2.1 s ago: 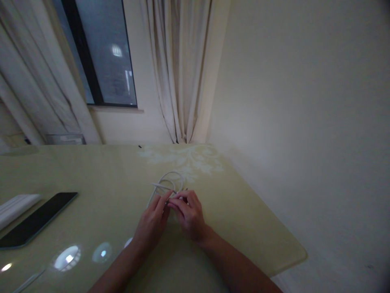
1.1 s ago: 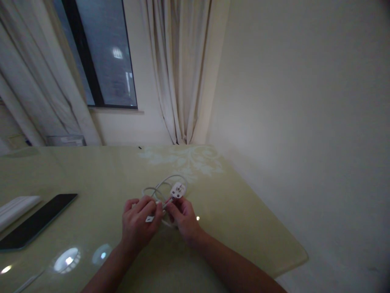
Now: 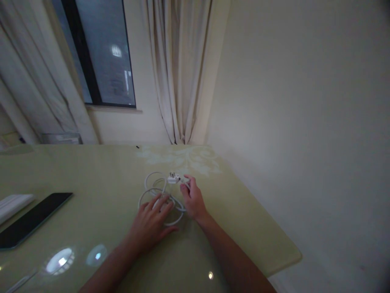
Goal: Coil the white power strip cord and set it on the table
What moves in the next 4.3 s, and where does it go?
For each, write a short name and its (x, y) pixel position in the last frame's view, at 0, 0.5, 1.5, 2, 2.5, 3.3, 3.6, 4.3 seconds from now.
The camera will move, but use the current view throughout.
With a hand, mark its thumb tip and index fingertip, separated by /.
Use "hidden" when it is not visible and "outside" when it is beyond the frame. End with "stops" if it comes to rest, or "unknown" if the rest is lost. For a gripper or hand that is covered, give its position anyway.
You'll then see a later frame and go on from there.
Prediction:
white power strip with cord: (163, 194) (139, 183) (103, 184) (103, 184) (103, 184) (103, 184) (104, 181) hidden
left hand: (173, 225)/(174, 203) (135, 197)/(146, 188) (138, 188)/(140, 181) (185, 202)/(186, 201) (189, 192)/(184, 196) (151, 190)/(150, 197) (121, 188)/(116, 196) unknown
right hand: (182, 183)/(182, 179) (173, 194)/(176, 178) (163, 205)/(164, 191) unknown

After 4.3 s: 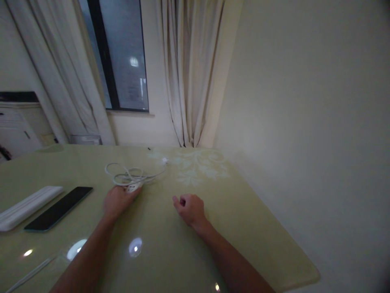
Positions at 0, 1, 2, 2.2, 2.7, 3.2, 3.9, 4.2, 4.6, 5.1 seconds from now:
white power strip with cord: hidden (176, 189) (167, 183) (175, 187) (178, 192) (178, 193) (174, 190) stops
right hand: (174, 198)/(180, 209) (190, 184)/(192, 182) (187, 187)/(196, 179) (185, 188)/(185, 187) (178, 191)/(179, 190) unknown

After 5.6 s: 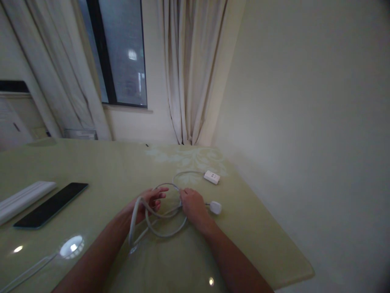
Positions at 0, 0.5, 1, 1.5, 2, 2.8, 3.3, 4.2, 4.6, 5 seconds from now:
white power strip with cord: (173, 207) (159, 190) (168, 185) (174, 189) (173, 190) (170, 195) (172, 194) (174, 195) (180, 185) (179, 185)
left hand: (163, 190)/(165, 187) (133, 181)/(134, 182) (137, 179)/(136, 181) (163, 181)/(162, 188) (166, 184)/(164, 193) (147, 182)/(149, 184) (170, 205)/(170, 193) (156, 194)/(165, 184) (156, 196)/(173, 187) (160, 194)/(172, 189)
right hand: (182, 196)/(178, 194) (185, 189)/(179, 185) (213, 181)/(212, 181) (182, 187)/(179, 178) (171, 194)/(171, 183) (225, 170)/(220, 181) (233, 177)/(225, 185) (196, 181)/(196, 172) (198, 178)/(203, 165) (205, 178)/(199, 169)

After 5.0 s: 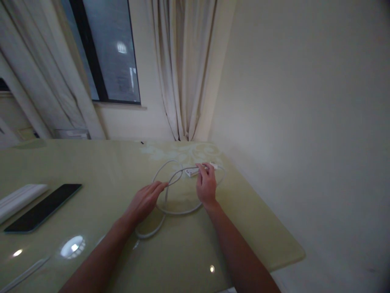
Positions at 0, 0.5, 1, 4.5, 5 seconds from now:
white power strip with cord: (175, 181) (170, 176) (161, 193) (173, 189) (174, 184)
left hand: (156, 191)/(168, 185) (160, 185)/(162, 178) (153, 179)/(153, 183) (149, 188)/(150, 172) (107, 172)/(107, 176)
right hand: (201, 173)/(195, 164) (173, 193)/(161, 179) (167, 194)/(159, 184) (222, 166)/(218, 167) (245, 173)/(242, 170)

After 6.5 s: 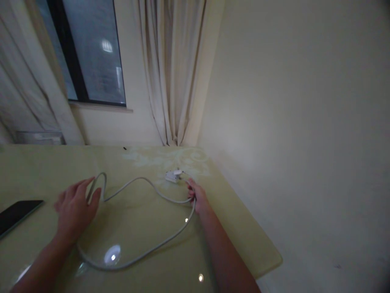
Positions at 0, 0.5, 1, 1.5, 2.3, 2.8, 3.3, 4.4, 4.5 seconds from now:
white power strip with cord: (160, 195) (160, 196) (144, 154) (182, 185) (178, 171) (180, 185) (181, 177) (154, 159) (154, 159)
left hand: (99, 187)/(94, 177) (152, 184)/(160, 184) (145, 150)/(151, 150) (173, 201)/(177, 198) (110, 154)/(119, 154) (130, 204)/(141, 185) (156, 187)/(161, 185) (151, 149)/(159, 158) (154, 152)/(156, 158)
right hand: (189, 177)/(188, 185) (181, 168)/(181, 169) (148, 161)/(145, 166) (213, 137)/(207, 143) (231, 134)/(222, 141) (211, 137)/(204, 148) (212, 135)/(203, 147) (160, 151)/(162, 164) unknown

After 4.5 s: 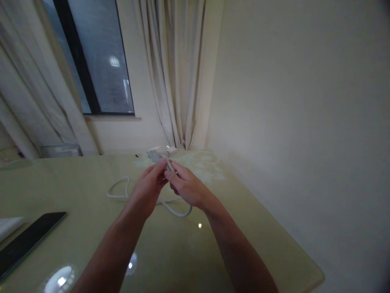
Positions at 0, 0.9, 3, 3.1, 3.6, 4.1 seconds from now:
white power strip with cord: (168, 167) (158, 172) (143, 166) (150, 166) (166, 178) (169, 182)
left hand: (168, 160)/(170, 165) (165, 160)/(167, 156) (125, 151)/(129, 162) (134, 153)/(137, 165) (161, 165)/(161, 171) (165, 169)/(164, 180)

